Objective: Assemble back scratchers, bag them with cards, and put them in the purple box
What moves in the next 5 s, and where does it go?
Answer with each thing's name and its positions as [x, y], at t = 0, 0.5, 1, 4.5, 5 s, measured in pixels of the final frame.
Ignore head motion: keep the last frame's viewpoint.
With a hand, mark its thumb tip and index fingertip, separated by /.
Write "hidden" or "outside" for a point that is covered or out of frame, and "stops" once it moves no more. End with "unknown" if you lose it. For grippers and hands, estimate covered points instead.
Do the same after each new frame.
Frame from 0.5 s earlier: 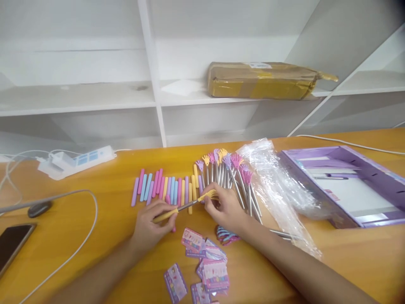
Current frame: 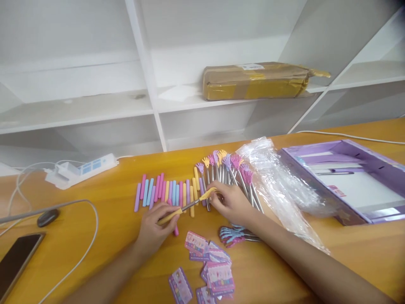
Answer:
yellow telescopic back scratcher: [187, 207] [191, 213] [191, 219] [238, 177] [199, 200]
left hand: [177, 215]/[181, 212] [180, 224]/[187, 213] [183, 228]/[187, 224] [183, 226]/[181, 235] [180, 230]/[175, 238]
right hand: [212, 195]/[209, 196] [203, 195]/[200, 205] [203, 197]/[189, 219] [303, 119]/[286, 126] [225, 171]/[225, 159]

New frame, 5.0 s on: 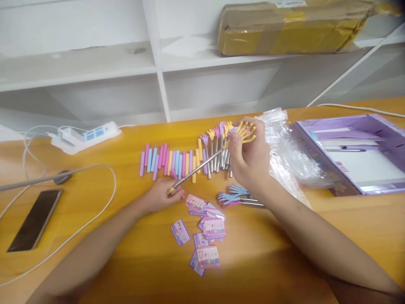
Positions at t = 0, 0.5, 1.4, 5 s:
yellow telescopic back scratcher: [201, 166] [202, 167] [186, 181] [228, 154]
right hand: [232, 135]/[233, 124] [231, 137]/[233, 123] [195, 171]/[194, 160] [259, 119]/[246, 119]

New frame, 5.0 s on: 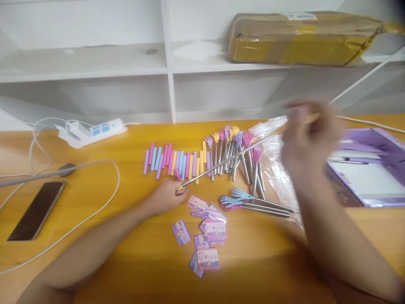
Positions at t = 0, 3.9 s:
yellow telescopic back scratcher: [234, 157] [209, 176]
right hand: [268, 125]/[255, 124] [243, 141]/[232, 165]

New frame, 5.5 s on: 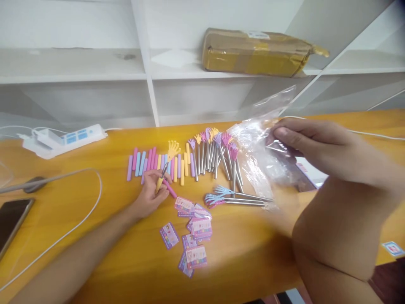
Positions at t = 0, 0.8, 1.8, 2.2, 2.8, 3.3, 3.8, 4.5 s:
yellow telescopic back scratcher: [165, 168] [173, 170] [182, 186] [182, 183] [178, 183] [166, 181] [160, 181] [152, 183]
clear plastic bag: hidden [163, 155] [129, 161] [127, 162] [131, 165] [130, 166] [133, 171] [145, 179]
left hand: [169, 190]/[164, 180] [176, 193]/[174, 201] [149, 166]/[149, 179] [152, 169]/[155, 175] [156, 172]/[157, 172] [163, 177]/[162, 177] [165, 180]/[166, 182] [172, 192]/[174, 191]

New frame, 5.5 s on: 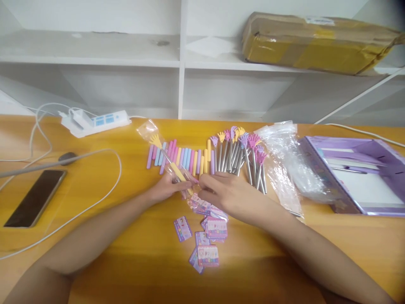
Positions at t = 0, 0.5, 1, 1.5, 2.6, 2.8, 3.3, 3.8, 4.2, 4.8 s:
yellow telescopic back scratcher: [171, 164] [174, 165] [173, 163] [174, 165] [173, 165] [174, 166] [175, 163] [179, 157] [182, 157] [179, 161]
clear plastic bag: [171, 164] [174, 165] [173, 163] [174, 165] [173, 165] [174, 166] [174, 161] [177, 155] [179, 151] [177, 156]
left hand: [192, 182]/[192, 183] [190, 177]/[190, 178] [191, 183]/[190, 178] [194, 199]/[192, 180] [196, 191]/[195, 182] [196, 192]/[194, 183] [193, 189]/[193, 178] [190, 185]/[191, 178] [189, 183]/[190, 177] [182, 170]/[184, 167]
right hand: [207, 190]/[207, 197] [201, 194]/[201, 196] [195, 193]/[196, 192] [197, 184]/[198, 186] [192, 185]/[207, 192] [192, 184]/[201, 195] [192, 177]/[204, 191] [193, 178]/[205, 190] [194, 179]/[206, 191] [191, 190]/[205, 198]

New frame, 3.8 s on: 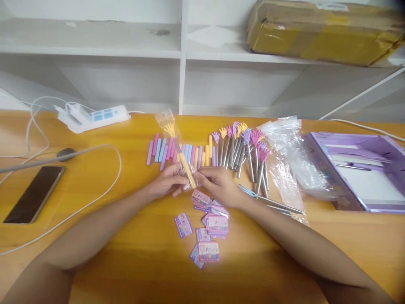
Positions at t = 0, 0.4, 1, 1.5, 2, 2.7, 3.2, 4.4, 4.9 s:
yellow telescopic back scratcher: [180, 153] [183, 153] [179, 157] [183, 209] [187, 217] [190, 221] [191, 221] [200, 227] [197, 220]
clear plastic bag: [178, 150] [180, 147] [177, 151] [183, 207] [188, 219] [190, 223] [191, 223] [201, 230] [199, 223]
pink and purple printed card: [201, 198] [201, 198] [201, 198] [201, 198] [201, 198] [200, 195] [201, 184] [204, 154] [204, 152]
left hand: [191, 181]/[192, 175] [190, 180]/[191, 174] [183, 167]/[185, 163] [170, 152]/[171, 154] [177, 160]/[175, 162] [180, 161]/[178, 169] [178, 158]/[176, 171] [195, 185]/[195, 166] [191, 179]/[197, 158]
right hand: [194, 174]/[207, 187] [195, 176]/[207, 187] [192, 186]/[206, 195] [204, 251]/[211, 256] [201, 193]/[208, 183] [201, 202]/[204, 189] [201, 185]/[212, 190] [207, 157]/[210, 156] [210, 156]/[211, 152]

